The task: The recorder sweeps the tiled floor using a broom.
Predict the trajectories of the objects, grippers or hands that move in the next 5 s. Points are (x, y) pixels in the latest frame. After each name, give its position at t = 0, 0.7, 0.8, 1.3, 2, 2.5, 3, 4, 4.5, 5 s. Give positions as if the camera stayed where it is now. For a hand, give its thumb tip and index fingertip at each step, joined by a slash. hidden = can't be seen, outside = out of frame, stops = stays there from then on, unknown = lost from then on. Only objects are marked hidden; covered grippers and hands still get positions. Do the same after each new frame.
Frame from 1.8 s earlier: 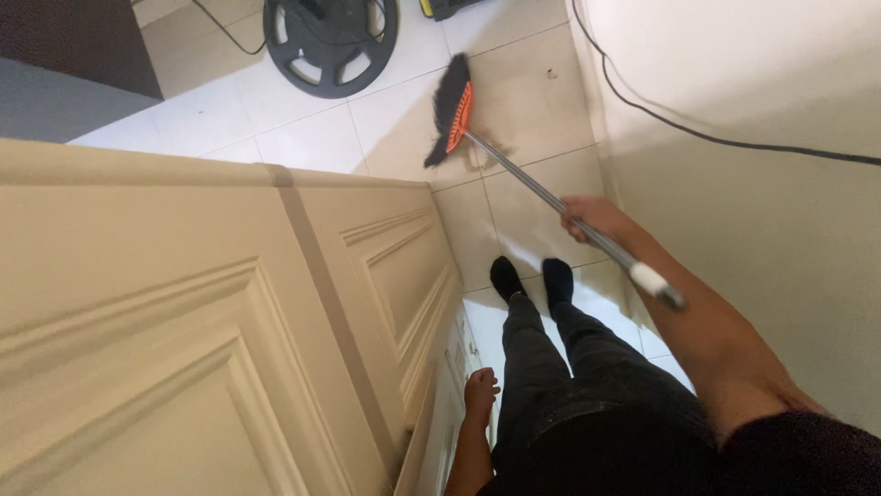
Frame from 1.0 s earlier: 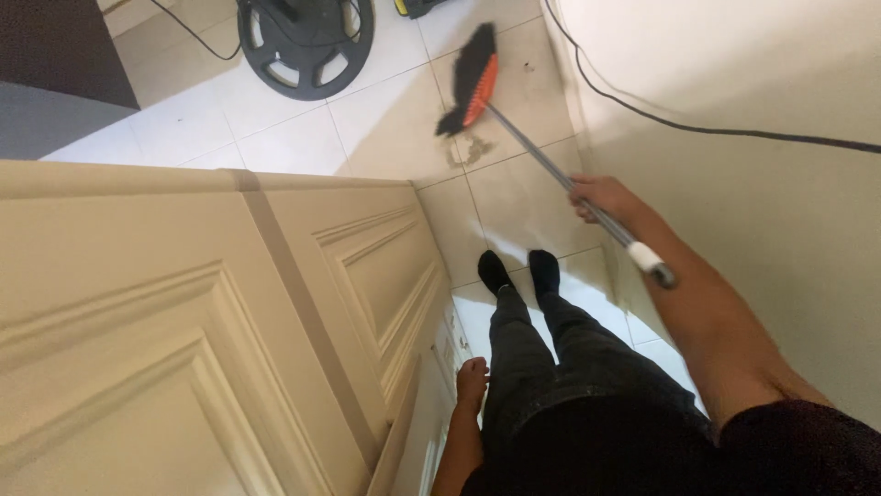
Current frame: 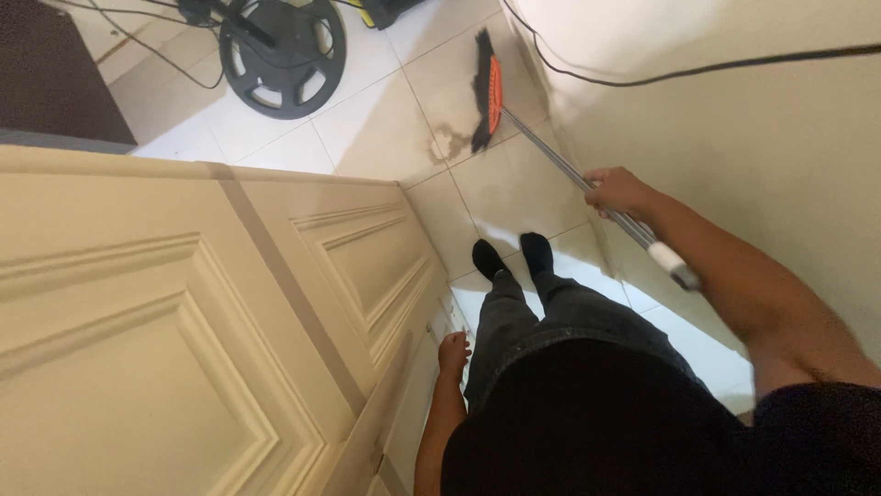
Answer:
broom with orange head and grey handle: (557, 160) (555, 200) (558, 177) (608, 256) (568, 154) (598, 217) (559, 125) (597, 227) (659, 361) (702, 476)
left hand: (464, 331)/(467, 333) (460, 317)/(461, 317) (461, 323)/(464, 323) (470, 304)/(471, 305) (464, 318)/(465, 318) (469, 306)/(471, 305) (466, 320)/(467, 320) (485, 258)/(484, 263) (490, 258)/(486, 260) (545, 324)/(540, 321)
right hand: (591, 200)/(586, 181) (587, 245)/(581, 223) (584, 229)/(584, 215) (660, 319)/(641, 291) (604, 209)/(598, 199) (639, 271)/(636, 265) (585, 176)/(580, 174) (614, 303)/(610, 271) (650, 423)/(640, 407) outside

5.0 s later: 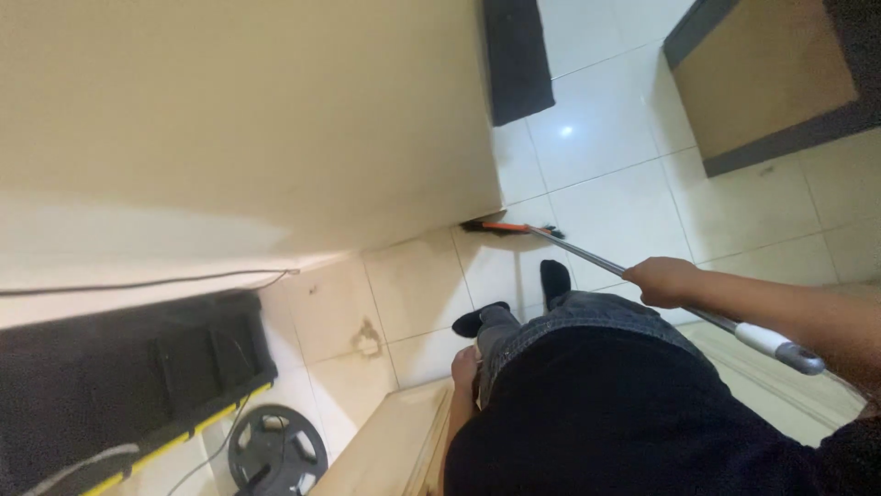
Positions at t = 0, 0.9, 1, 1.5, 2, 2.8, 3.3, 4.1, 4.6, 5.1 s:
broom with orange head and grey handle: (592, 258) (702, 113) (690, 69) outside outside outside outside outside outside outside
dark folded cloth: (518, 58) (518, 58) (518, 58) (518, 58) (518, 58) (518, 58) (518, 58) (502, 31) (500, 31) (498, 47)
left hand: (470, 342)/(473, 341) (517, 224)/(519, 229) (513, 221)/(514, 229) (521, 173)/(523, 180) (561, 96)/(552, 104) (536, 66)/(540, 79) (515, 103)/(514, 129) (504, 42)/(506, 55) (499, 3)/(494, 21) (503, 21)/(497, 44)
right hand: (647, 294)/(628, 279) (745, 189)/(725, 163) (730, 148)/(717, 113) (697, 3)/outside outside outside unknown

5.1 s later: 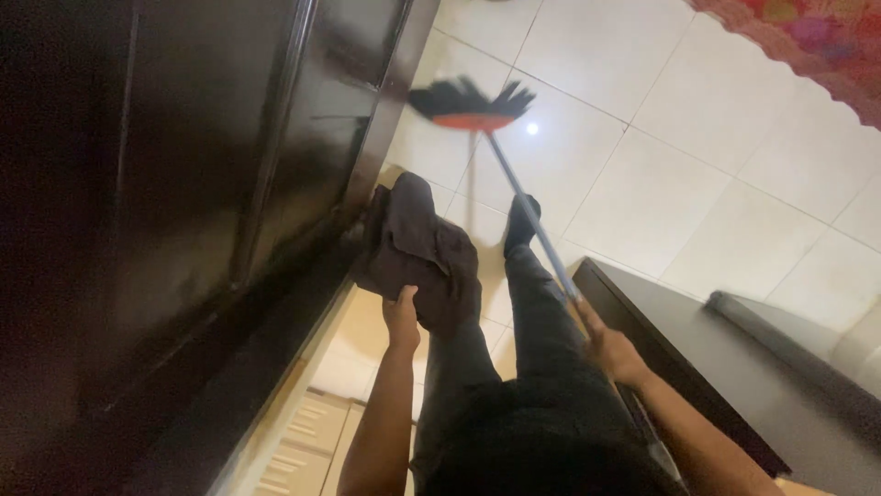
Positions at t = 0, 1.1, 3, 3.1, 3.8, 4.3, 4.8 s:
broom with orange head and grey handle: (530, 214) (552, 311) (512, 283) (511, 294) (479, 309) (513, 385) (449, 391)
dark folded cloth: (417, 254) (452, 218) (472, 108) stops
left hand: (414, 286)/(404, 278) (466, 239)/(459, 227) (427, 283)/(427, 286) (422, 296)/(421, 297) (401, 360)/(404, 356) (385, 428)/(388, 418) (357, 463)/(361, 453)
right hand: (590, 347)/(584, 297) (619, 400)/(601, 369) (585, 422)/(577, 378) (581, 426)/(574, 386) (512, 411)/(514, 364) (531, 455)/(534, 417) (481, 456)/(479, 419)

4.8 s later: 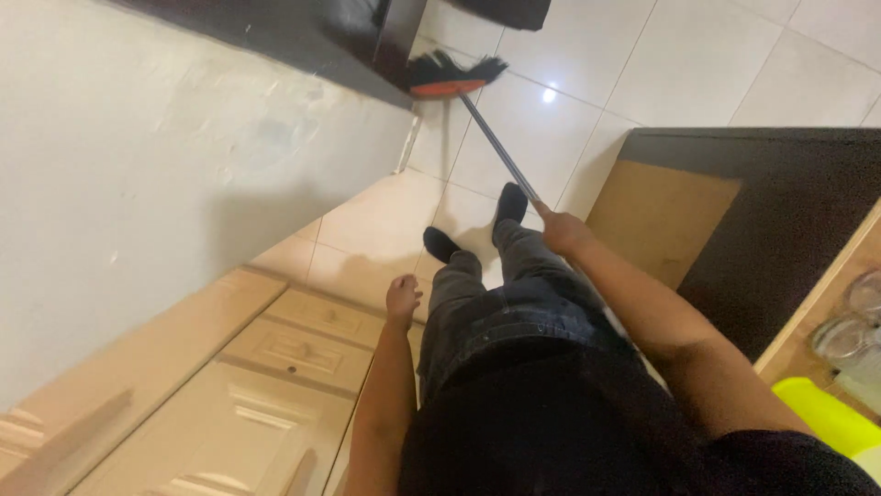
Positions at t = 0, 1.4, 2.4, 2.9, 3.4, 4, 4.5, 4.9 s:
broom with orange head and grey handle: (509, 165) (550, 194) (530, 275) (541, 233) (521, 281) (557, 244) (567, 283) (514, 286)
left hand: (411, 277)/(414, 276) (377, 295)/(378, 293) (371, 305)/(373, 303) (374, 308)/(376, 305) (403, 343)/(406, 342) (456, 371)/(453, 361) (454, 397)/(443, 374) (505, 463)/(485, 416)
right hand: (547, 231)/(541, 198) (554, 256)/(563, 223) (535, 332)/(545, 299) (541, 283)/(549, 249) (565, 347)/(554, 308) (572, 285)/(569, 256) (595, 333)/(592, 296) (502, 300)/(505, 296)

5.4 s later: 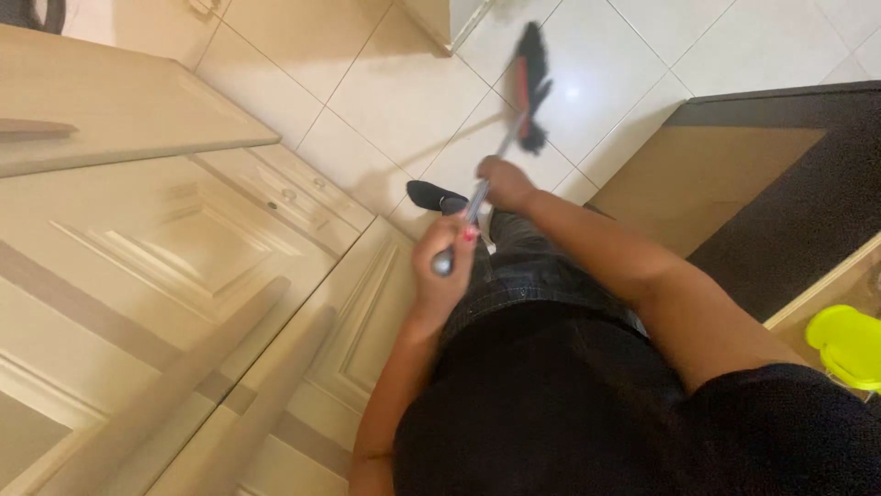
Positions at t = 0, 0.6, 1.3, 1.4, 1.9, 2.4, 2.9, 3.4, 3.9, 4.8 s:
broom with orange head and grey handle: (501, 154) (474, 140) (470, 151) (456, 153) (357, 125) (384, 138) (332, 109) (280, 98) (320, 109) (325, 16)
left hand: (471, 234)/(471, 241) (418, 252)/(420, 268) (367, 243)/(384, 250) (366, 224)/(385, 241) (291, 201)/(311, 233) (259, 225)/(294, 255) (206, 167)/(247, 201) (156, 227)/(209, 243) (214, 170)/(259, 198) (279, 161)/(327, 166)
right hand: (481, 189)/(482, 177) (466, 186)/(466, 178) (459, 199)/(460, 188) (442, 196)/(445, 186) (349, 170)/(358, 169) (379, 194)/(385, 186) (325, 162)/(336, 158) (302, 160)/(312, 153) (340, 164)/(347, 160) (353, 119)/(341, 98)

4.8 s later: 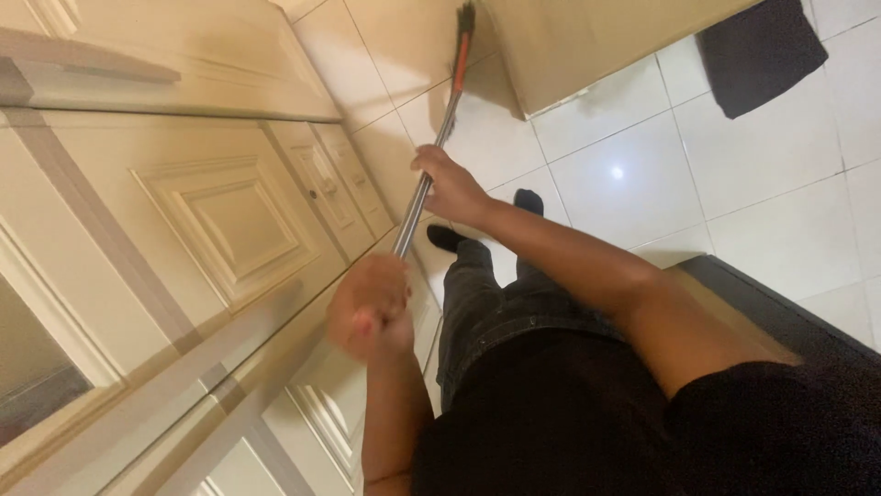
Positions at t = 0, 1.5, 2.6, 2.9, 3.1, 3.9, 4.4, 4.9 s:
broom with orange head and grey handle: (439, 142) (489, 183) (488, 226) (492, 212) (467, 152) (354, 111) (389, 47) (404, 80)
left hand: (364, 315)/(392, 301) (404, 380)/(405, 350) (359, 359)/(357, 333) (341, 345)/(340, 319) (327, 318)/(328, 295) (271, 170)/(272, 158) (289, 164)/(286, 155) (299, 163)/(294, 150)
right hand: (420, 194)/(418, 174) (513, 213)/(513, 197) (536, 278)/(530, 244) (526, 256)/(523, 239) (490, 184)/(493, 175) (386, 123)/(387, 118) (432, 87)/(439, 72) (438, 100)/(443, 93)

